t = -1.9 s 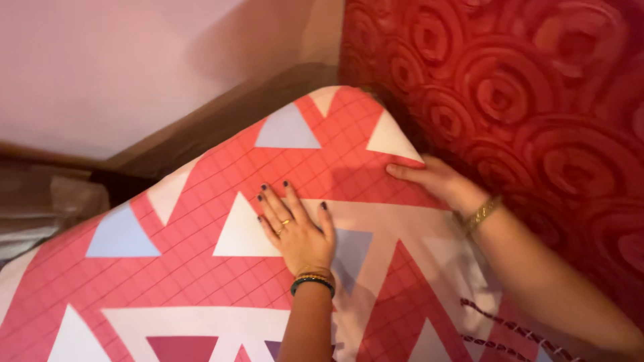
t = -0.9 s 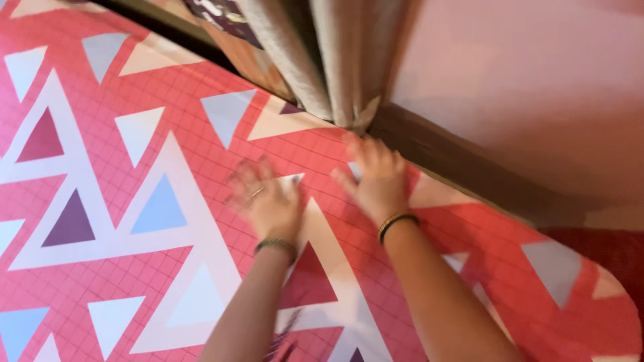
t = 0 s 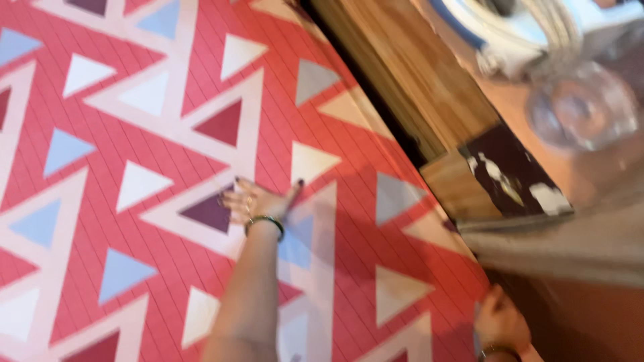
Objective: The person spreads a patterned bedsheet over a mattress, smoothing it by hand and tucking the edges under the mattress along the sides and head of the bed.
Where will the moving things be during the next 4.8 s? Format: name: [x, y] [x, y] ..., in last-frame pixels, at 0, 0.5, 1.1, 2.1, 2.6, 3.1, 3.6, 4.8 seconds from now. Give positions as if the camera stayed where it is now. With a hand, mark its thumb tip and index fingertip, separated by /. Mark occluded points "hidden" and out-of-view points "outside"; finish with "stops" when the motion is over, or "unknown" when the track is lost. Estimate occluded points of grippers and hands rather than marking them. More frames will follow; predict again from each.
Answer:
red triangle-patterned bedsheet: [191, 191] [161, 140] [167, 133] [180, 123] [185, 137] [211, 127] [283, 157] [305, 176]
left hand: [301, 187]/[233, 181] [315, 198]/[249, 201] [315, 208]/[247, 210] [306, 208]/[232, 223] [290, 202]/[216, 214] [317, 148]/[314, 119] [331, 101]/[327, 90] [350, 89]/[357, 78]
right hand: [491, 288]/[493, 299] [454, 255]/[473, 248] [330, 149]/[335, 120] [363, 133]/[373, 146] [356, 137]/[362, 145] [362, 131]/[367, 137] [362, 137]/[375, 123] [404, 146]/[405, 160]

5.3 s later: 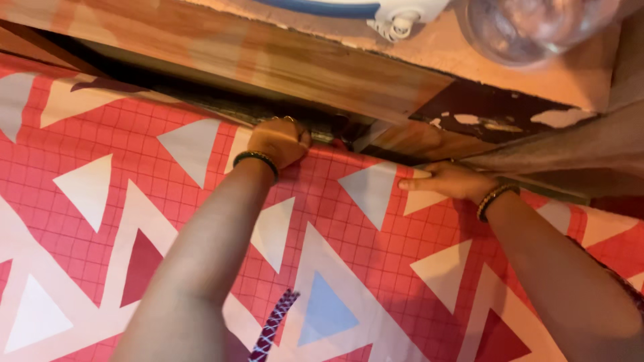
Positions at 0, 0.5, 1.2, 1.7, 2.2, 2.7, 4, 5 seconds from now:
red triangle-patterned bedsheet: [312, 251] [320, 251] [324, 245] [315, 247] [238, 238] [106, 236] outside [32, 188]
left hand: [307, 134]/[297, 139] [333, 121]/[327, 103] [298, 109]/[282, 128] [307, 143]/[269, 113] [186, 173]/[142, 166] [215, 188]/[175, 173] [229, 198]/[188, 178] [226, 200]/[182, 181]
right hand: [408, 187]/[417, 187] [418, 176]/[410, 176] [453, 186]/[451, 182] [435, 188]/[438, 177] [277, 202]/[282, 156] [218, 158]/[216, 123] [163, 140]/[161, 89] [206, 156]/[217, 134]

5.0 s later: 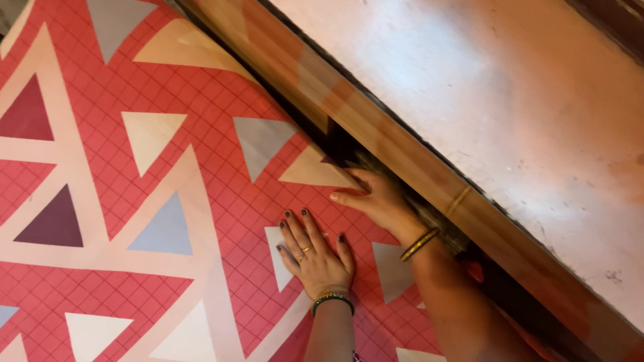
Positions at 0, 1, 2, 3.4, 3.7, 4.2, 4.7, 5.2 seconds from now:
red triangle-patterned bedsheet: [191, 211] [217, 252] [238, 277] [235, 251] [260, 249] [304, 251] [348, 291] [400, 331]
left hand: [341, 233]/[304, 211] [319, 240]/[282, 222] [276, 211]/[242, 199] [397, 276]/[371, 248] [375, 249]/[350, 227] [356, 226]/[332, 206] [403, 330]/[383, 303] [396, 339]/[377, 312]
right hand: [333, 193]/[338, 169] [378, 258]/[375, 237] [384, 252]/[383, 244] [472, 321]/[502, 289] [444, 279]/[465, 249] [415, 256]/[433, 228] [415, 255]/[442, 237] [546, 307]/[549, 316]

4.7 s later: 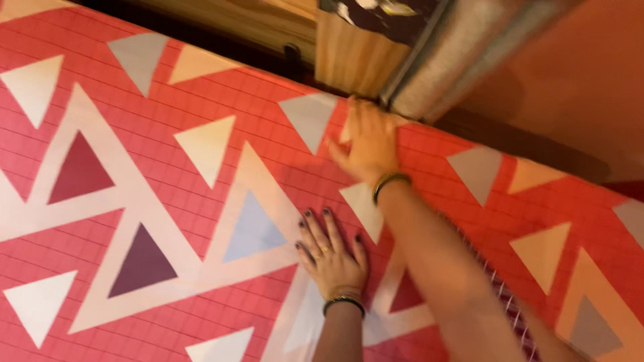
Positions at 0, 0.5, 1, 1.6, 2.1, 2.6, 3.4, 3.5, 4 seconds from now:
red triangle-patterned bedsheet: [272, 211] [352, 237] [376, 254] [402, 277] [427, 327] [396, 341] outside outside outside
left hand: [354, 234]/[320, 209] [348, 245]/[314, 220] [330, 251]/[293, 225] [332, 226]/[300, 198] [336, 215]/[302, 184] outside outside outside outside
right hand: [336, 137]/[358, 104] [493, 143]/[501, 162] outside outside outside outside outside outside outside

